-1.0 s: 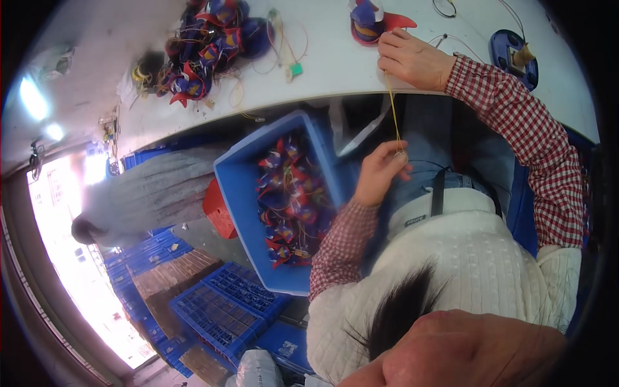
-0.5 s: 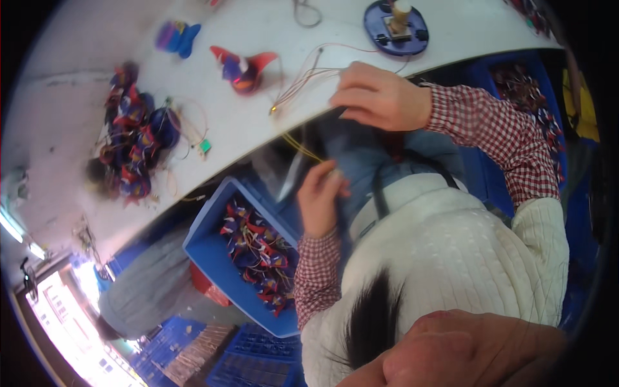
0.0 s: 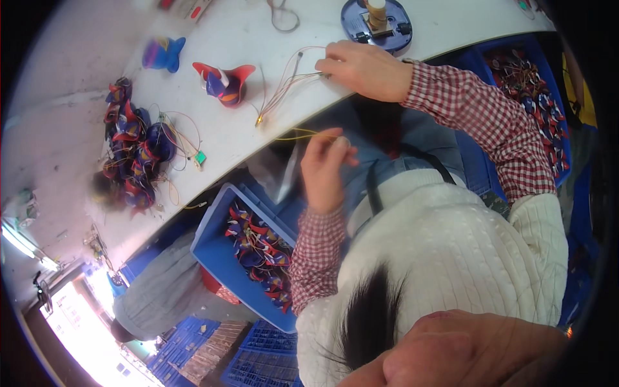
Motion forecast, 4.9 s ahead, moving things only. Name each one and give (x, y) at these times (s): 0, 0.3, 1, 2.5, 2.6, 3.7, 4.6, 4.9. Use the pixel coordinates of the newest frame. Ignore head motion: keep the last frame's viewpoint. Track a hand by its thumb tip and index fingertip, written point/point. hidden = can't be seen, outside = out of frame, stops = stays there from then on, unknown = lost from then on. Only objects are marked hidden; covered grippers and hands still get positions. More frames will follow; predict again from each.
small round speaker with yellow wires: (339, 143) (333, 136) (330, 140) (329, 139) (329, 139) (344, 151) (335, 168) (329, 164)
small tan circuit board with wires and LED: (324, 74) (324, 91) (326, 114) (326, 115) (326, 115) hidden (334, 142) (328, 139)
left hand: (340, 145)/(337, 131) (326, 127)/(327, 116) (321, 117)/(325, 124) (323, 113)/(327, 117) (323, 113)/(327, 117) (342, 125)/(345, 127) (329, 145)/(335, 147) (322, 144)/(329, 143)
right hand: (332, 68)/(324, 63) (333, 86)/(327, 84) (341, 114)/(334, 112) (340, 111)/(340, 110) (341, 112)/(340, 109) (268, 109)/(257, 108) (263, 115)/(261, 116) (262, 106)/(256, 106)

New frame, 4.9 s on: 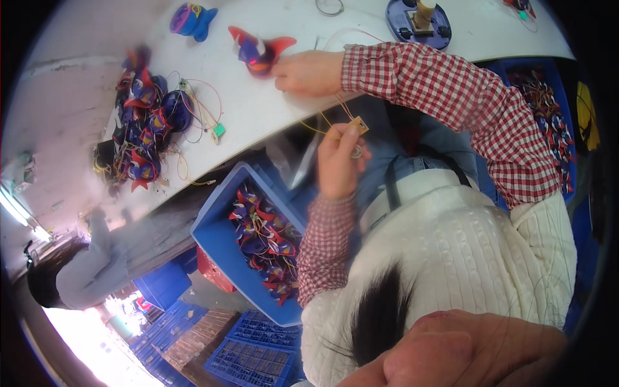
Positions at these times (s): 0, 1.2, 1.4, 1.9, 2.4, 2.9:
left hand: (352, 129)/(358, 130) (353, 144)/(344, 133) (352, 140)/(347, 130) (353, 130)/(356, 128) stops
right hand: (293, 84)/(287, 84) (366, 117)/(358, 113) (363, 117)/(359, 112) (366, 123)/(366, 117) (366, 125)/(368, 118) (369, 128)/(367, 121)

